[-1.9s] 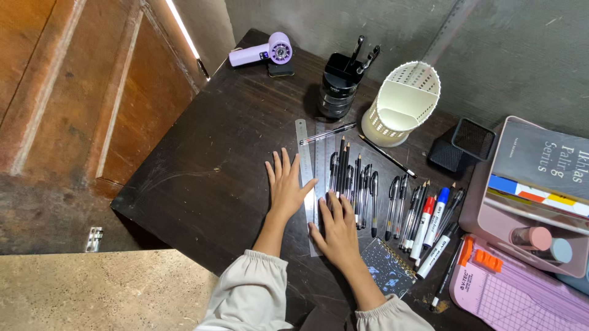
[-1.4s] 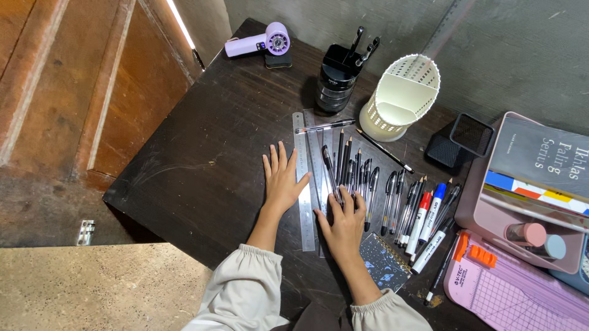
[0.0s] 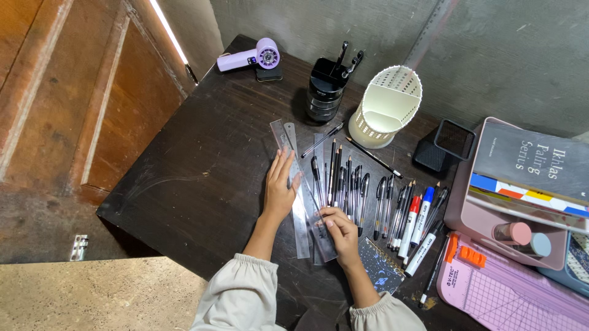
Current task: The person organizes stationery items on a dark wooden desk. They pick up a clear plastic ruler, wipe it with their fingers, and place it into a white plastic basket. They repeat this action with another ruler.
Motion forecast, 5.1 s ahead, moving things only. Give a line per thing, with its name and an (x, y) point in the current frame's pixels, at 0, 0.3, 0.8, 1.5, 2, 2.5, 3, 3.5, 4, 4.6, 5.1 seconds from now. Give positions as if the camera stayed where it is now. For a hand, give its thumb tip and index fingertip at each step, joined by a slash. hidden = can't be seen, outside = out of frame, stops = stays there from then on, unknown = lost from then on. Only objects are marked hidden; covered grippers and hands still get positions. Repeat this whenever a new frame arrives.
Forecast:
clear plastic ruler: (304, 190) (304, 190) (308, 181) (307, 181) (308, 181) (323, 176) (334, 189) (335, 189) (371, 191) (381, 196) (383, 196)
left hand: (301, 174)/(292, 152) (301, 174)/(292, 152) (298, 171)/(284, 149) (297, 172)/(283, 151) (293, 172)/(283, 152) (302, 175)/(301, 156) (316, 182)/(308, 175) (318, 183)/(309, 171) (353, 184)/(349, 168) (334, 177)/(361, 179) (348, 183)/(362, 180)
right hand: (327, 221)/(319, 225) (334, 218)/(320, 222) (359, 213)/(336, 210) (376, 235)/(342, 200) (350, 222)/(340, 201) (372, 207)/(366, 200) (389, 208)/(386, 206) (388, 208)/(388, 199) (407, 206)/(407, 196) (433, 211)/(411, 196) (436, 212)/(415, 197)

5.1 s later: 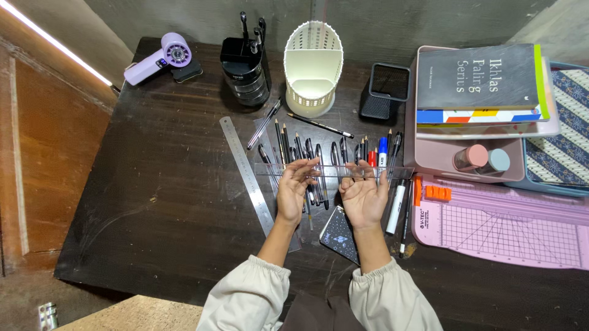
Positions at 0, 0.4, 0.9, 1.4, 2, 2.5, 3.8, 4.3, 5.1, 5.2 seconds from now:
clear plastic ruler: (334, 171) (332, 171) (333, 171) (332, 171) (333, 176) (334, 177) (338, 175) (335, 177) (319, 164) (317, 168)
left hand: (294, 171)/(307, 162) (296, 169)/(307, 161) (296, 169)/(308, 161) (284, 168)/(304, 162) (300, 172)/(304, 164) (286, 167)/(299, 148) (282, 164)/(304, 155) (295, 166)/(303, 152) (287, 168)/(287, 161) (288, 170)/(290, 161)
right hand: (386, 172)/(362, 163) (385, 171)/(361, 164) (384, 172)/(361, 163) (378, 173)/(359, 167) (360, 179)/(362, 171) (357, 181)/(359, 170) (371, 175)/(369, 171) (367, 177)/(364, 176) (333, 200)/(372, 182) (310, 204)/(322, 175)

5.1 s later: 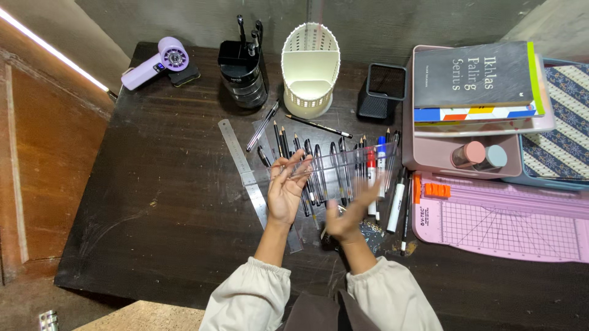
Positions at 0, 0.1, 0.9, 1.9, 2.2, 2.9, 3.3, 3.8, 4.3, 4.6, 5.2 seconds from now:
clear plastic ruler: (319, 164) (317, 168) (326, 174) (322, 174) (319, 174) (320, 170) (322, 172) (320, 173) (313, 171) (293, 167) (298, 164)
left hand: (287, 169)/(288, 161) (288, 170)/(291, 162) (287, 171)/(292, 161) (270, 172)/(292, 163) (270, 170)/(287, 162) (262, 169)/(285, 159) (282, 172)/(290, 161) (268, 170)/(287, 163) (280, 168)/(279, 158) (252, 164)/(253, 157) (259, 165)/(263, 158)
right hand: (334, 198)/(372, 179) (312, 203)/(322, 174) (313, 196)/(327, 170) (328, 184)/(352, 161) (324, 187)/(353, 165) (324, 184)/(350, 161) (303, 199)/(315, 169) (327, 186)/(355, 164) (311, 192)/(325, 164) (332, 183)/(361, 161) (309, 188)/(332, 160)

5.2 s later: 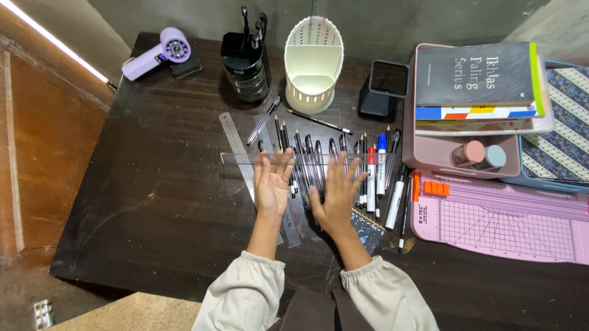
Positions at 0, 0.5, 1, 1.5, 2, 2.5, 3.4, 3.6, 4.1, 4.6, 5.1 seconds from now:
clear plastic ruler: (302, 159) (310, 168) (300, 164) (302, 165) (304, 167) (298, 165) (327, 175) (331, 174) (336, 169) stops
left hand: (263, 160)/(266, 153) (274, 163)/(284, 158) (259, 160)/(267, 149) (262, 162)/(269, 151) (263, 164)/(270, 151) (256, 163)/(262, 150) (277, 164)/(287, 152) (254, 162)/(272, 150) (305, 194)/(314, 179) (309, 176)/(300, 148) (332, 188)/(322, 157)
right hand: (313, 183)/(337, 156) (307, 192)/(323, 162) (333, 180)/(359, 157) (312, 190)/(329, 160) (306, 192)/(322, 163) (331, 179)/(358, 156) (346, 178)/(338, 165) (351, 176)/(343, 163) (354, 175)/(350, 165) stops

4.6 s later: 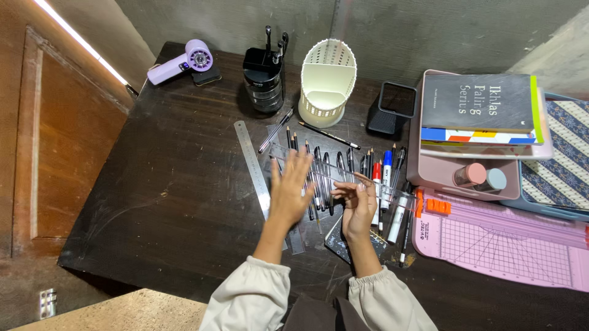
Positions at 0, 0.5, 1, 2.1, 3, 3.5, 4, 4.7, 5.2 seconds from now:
clear plastic ruler: (342, 178) (341, 176) (336, 176) (342, 185) (337, 184) (341, 180) (343, 180) (342, 181) (357, 190)
left hand: (316, 182)/(309, 154) (337, 195)/(330, 164) (298, 169)/(279, 145) (300, 172)/(280, 147) (309, 176)/(291, 149) (331, 191)/(323, 161) (328, 186)/(310, 156) (303, 170)/(293, 149) (340, 195)/(338, 171)
right hand: (359, 184)/(355, 174) (360, 184)/(357, 174) (377, 188)/(361, 182) (354, 189)/(350, 182) (352, 189)/(347, 181) (382, 185)/(359, 178) (373, 182)/(354, 177) (375, 184)/(361, 187) (359, 190)/(359, 179)

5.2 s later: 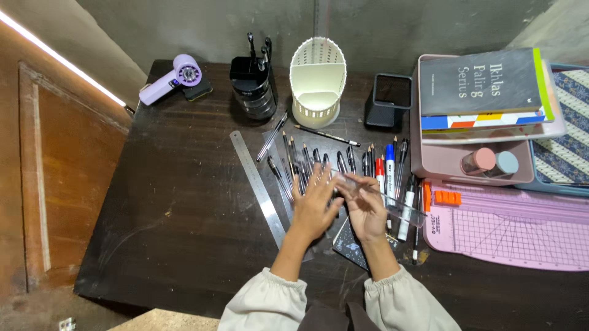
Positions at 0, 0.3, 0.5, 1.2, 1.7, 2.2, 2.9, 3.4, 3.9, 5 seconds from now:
clear plastic ruler: (357, 191) (353, 191) (348, 185) (337, 186) (337, 184) (342, 185) (339, 184) (347, 182) (352, 182) (346, 179)
left hand: (341, 199)/(336, 174) (309, 183)/(296, 158) (344, 207)/(336, 173) (312, 186)/(291, 159) (349, 208)/(339, 173) (340, 198)/(323, 165) (326, 189)/(310, 159) (319, 184)/(310, 158) (352, 207)/(341, 171) (305, 178)/(291, 153)
right hand: (359, 191)/(359, 181) (361, 188)/(357, 180) (360, 186)/(354, 178) (360, 184)/(349, 179) (363, 183)/(351, 177) (363, 183)/(350, 177) (365, 182)/(349, 177) (372, 180)/(354, 174) stops

